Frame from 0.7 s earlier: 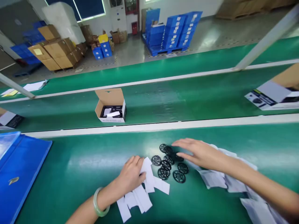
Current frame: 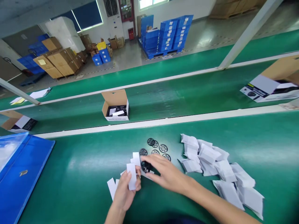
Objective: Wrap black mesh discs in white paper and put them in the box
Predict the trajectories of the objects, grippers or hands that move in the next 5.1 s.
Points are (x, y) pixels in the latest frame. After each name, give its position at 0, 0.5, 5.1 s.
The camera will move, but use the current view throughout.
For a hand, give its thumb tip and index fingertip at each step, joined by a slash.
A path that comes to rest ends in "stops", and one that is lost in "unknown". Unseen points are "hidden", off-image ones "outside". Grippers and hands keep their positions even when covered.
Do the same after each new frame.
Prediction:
white paper card: (132, 176) (146, 186) hidden
black mesh disc: (146, 166) (163, 201) hidden
left hand: (132, 171)/(138, 170) (163, 193)/(161, 193) (78, 116)/(80, 118)
right hand: (147, 173)/(140, 159) (193, 170)/(180, 160) unknown

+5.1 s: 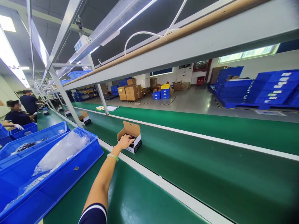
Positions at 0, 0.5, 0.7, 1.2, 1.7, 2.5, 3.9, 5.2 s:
white paper packet: hidden hidden hidden (148, 141) (146, 148) (169, 158) stops
white paper card: hidden hidden (143, 148) (154, 151) stops
left hand: (132, 139)/(133, 141) (135, 145)/(137, 147) (136, 150)/(140, 151) (134, 181)/(140, 182) (136, 182)/(141, 180) outside unknown

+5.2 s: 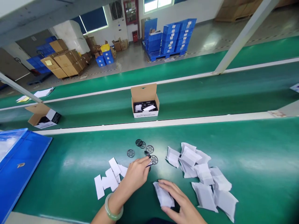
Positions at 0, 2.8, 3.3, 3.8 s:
white paper packet: (164, 195) hidden hidden (114, 118)
white paper card: (149, 164) hidden hidden (94, 113)
left hand: (147, 165)/(153, 160) (73, 112)/(72, 112) (84, 113)/(82, 113) (92, 115)/(93, 110)

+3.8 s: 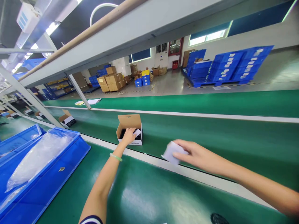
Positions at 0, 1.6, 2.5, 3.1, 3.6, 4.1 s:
white paper packet: (173, 153) (189, 148) stops
left hand: (134, 135)/(136, 129) (163, 144)/(165, 145) outside outside unknown
right hand: (174, 155)/(173, 156) (168, 136)/(164, 137) outside unknown

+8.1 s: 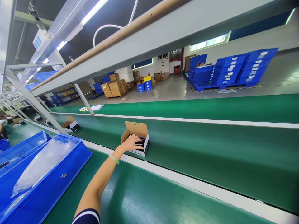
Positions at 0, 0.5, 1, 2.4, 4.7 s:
white paper packet: hidden (146, 136) (145, 144) (191, 170) hidden
left hand: (143, 148)/(142, 142) (131, 176)/(134, 172) outside outside unknown

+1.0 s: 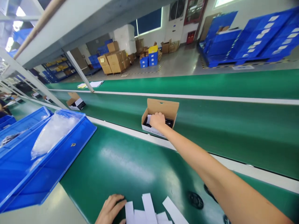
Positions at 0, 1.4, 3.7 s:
white paper packet: (149, 119) (202, 140) hidden
white paper card: (129, 213) outside hidden
left hand: (124, 216)/(126, 203) outside unknown
right hand: (153, 120)/(152, 119) outside outside

